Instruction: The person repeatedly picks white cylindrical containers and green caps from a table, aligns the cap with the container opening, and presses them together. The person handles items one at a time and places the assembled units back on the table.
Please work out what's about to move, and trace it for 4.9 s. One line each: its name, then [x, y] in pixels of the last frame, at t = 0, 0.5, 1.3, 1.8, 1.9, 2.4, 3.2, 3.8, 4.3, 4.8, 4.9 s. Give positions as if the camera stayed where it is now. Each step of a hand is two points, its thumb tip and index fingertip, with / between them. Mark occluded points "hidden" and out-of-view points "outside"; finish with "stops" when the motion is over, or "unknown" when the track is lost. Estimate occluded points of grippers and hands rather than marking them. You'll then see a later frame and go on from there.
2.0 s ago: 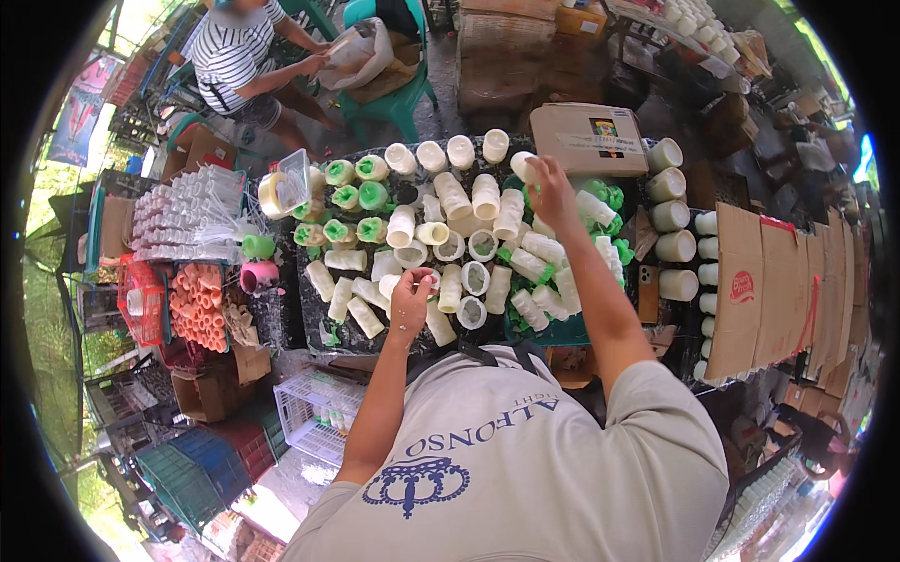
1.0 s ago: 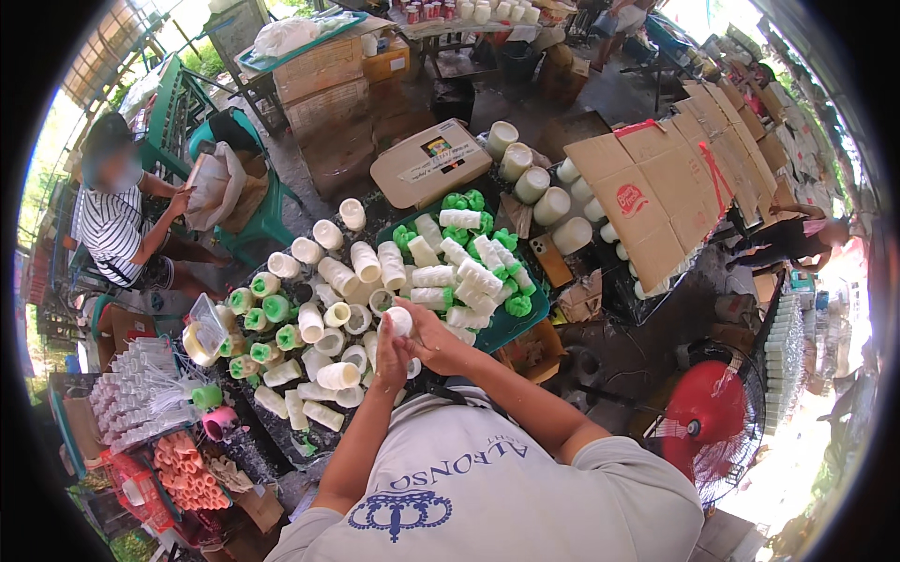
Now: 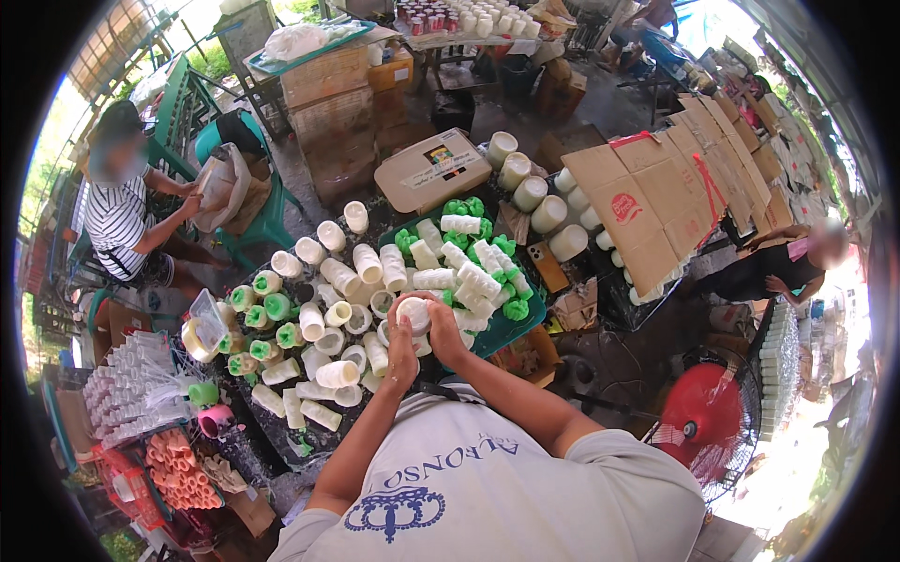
white cylindrical flexible mold: [412, 315] [405, 316] [388, 334] [390, 330] [393, 327] [401, 335] [405, 333] [399, 338] [406, 338] stops
left hand: [401, 316]/[405, 300] [384, 315]/[397, 300] [357, 328]/[374, 326] [365, 324]/[379, 318] [369, 322]/[378, 315] [376, 317]/[403, 316] [383, 320]/[407, 311] [372, 325]/[393, 325] [379, 325]/[396, 332] stops
right hand: [430, 303]/[409, 302] [412, 301]/[394, 305] [409, 319]/[398, 330] [410, 320]/[403, 322] [413, 317]/[401, 321] [414, 316]/[395, 318] [414, 313]/[399, 313] [411, 319]/[399, 321] [420, 323]/[414, 335] [416, 314]/[407, 324] [417, 313]/[409, 324]

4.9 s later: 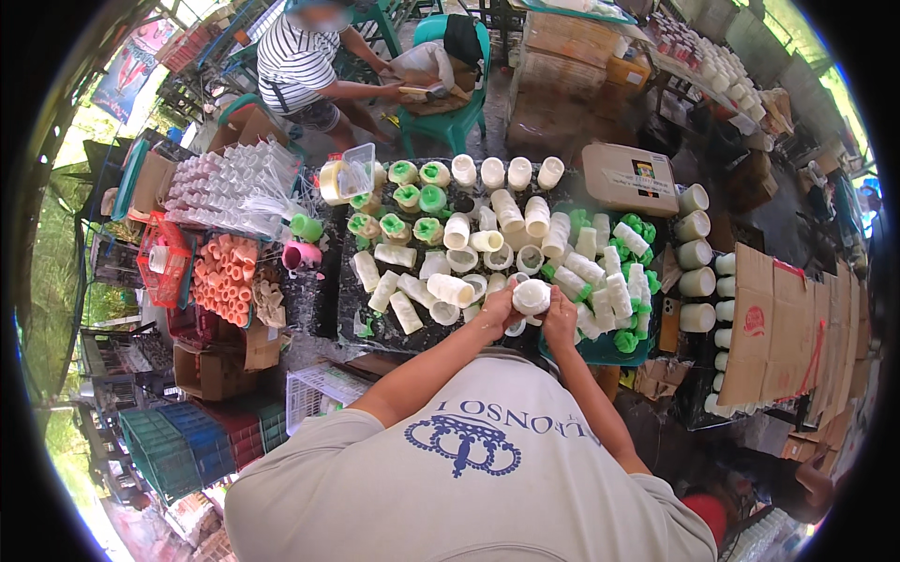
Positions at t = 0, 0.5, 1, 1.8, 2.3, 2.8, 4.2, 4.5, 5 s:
white cylindrical flexible mold: [532, 298] [534, 283] [543, 290] [536, 273] [541, 273] [545, 272] [543, 260] [546, 261] [539, 281]
white textured cylindrical candle: hidden [529, 260] [545, 307] [545, 277] [546, 270] [554, 272] [548, 278] [551, 287] [536, 313]
left hand: [513, 279]/[527, 287] [517, 275]/[526, 277] [526, 271]/[534, 268] [519, 262]/[532, 250] [518, 259]/[533, 257] [531, 267]/[532, 252] [521, 253]/[530, 252] [524, 253]/[539, 254] [513, 267]/[529, 268]
right hand: [555, 286]/[539, 291] [562, 276]/[543, 283] [564, 268]/[546, 275] [561, 268]/[540, 263] [562, 267]/[543, 256] [561, 271]/[544, 259] [571, 262]/[558, 270] [572, 264]/[555, 257] [569, 267]/[553, 275]

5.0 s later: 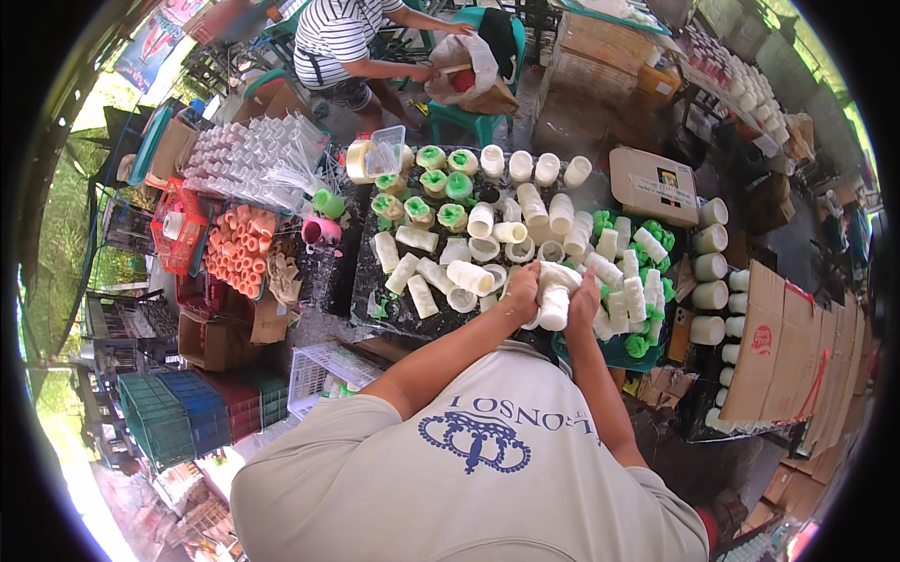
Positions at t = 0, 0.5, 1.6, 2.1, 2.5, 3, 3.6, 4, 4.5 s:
white cylindrical flexible mold: [560, 277] [543, 281] [527, 284] [547, 281] [545, 274] [524, 267] [506, 267] [505, 275] [513, 298]
white textured cylindrical candle: [554, 308] [513, 307] [647, 264] stops
left hand: [535, 260]/[551, 263] [529, 258]/[549, 271] [503, 264]/[510, 271] [527, 269]/[532, 265] [509, 255]/[520, 256] [509, 272]/[502, 258] [496, 269]/[496, 255] [495, 283]/[500, 271] [509, 308]/[504, 298]
right hand: [591, 265]/[574, 272] [567, 259]/[550, 270] [634, 267]/[652, 257] [593, 249]/[607, 246] [536, 271]/[524, 271] [526, 273]/[534, 265] [505, 281]/[518, 264] [505, 286]/[512, 278] [522, 305]/[526, 295]

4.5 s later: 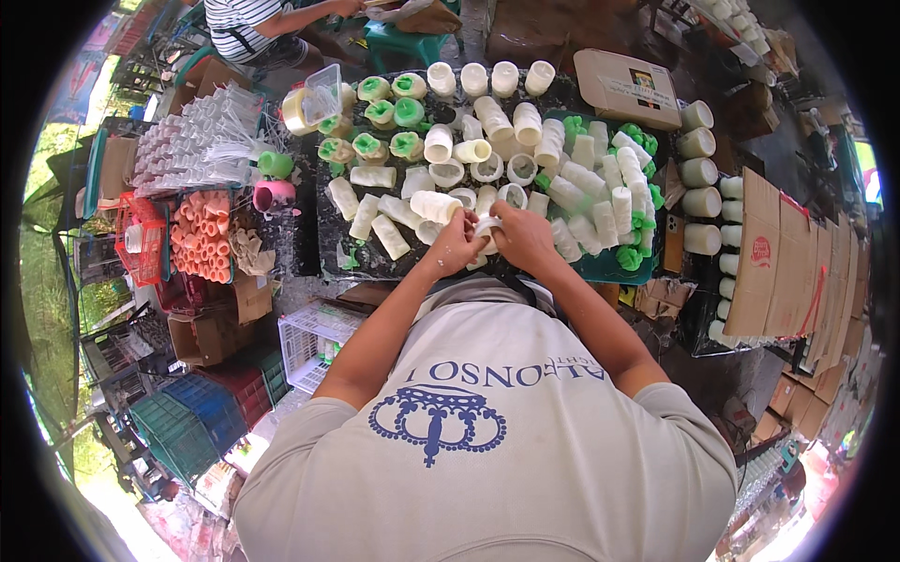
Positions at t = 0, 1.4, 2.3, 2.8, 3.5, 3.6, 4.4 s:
white cylindrical flexible mold: [485, 225] [513, 166] stops
white cylindrical flexible mold: [442, 79] [451, 88] [492, 179] [499, 173] [486, 173] stops
left hand: [484, 234]/[477, 224] [458, 102]/[446, 76] [482, 181]/[486, 168] [483, 167]/[488, 151] [468, 159]/[483, 146] [467, 158]/[482, 144] [454, 159]/[472, 164]
right hand: [497, 230]/[500, 217] [549, 270]/[554, 257] [517, 165]/[485, 173] [500, 169]/[499, 156] [507, 165]/[495, 145] [506, 165]/[493, 145] [513, 179]/[495, 178]

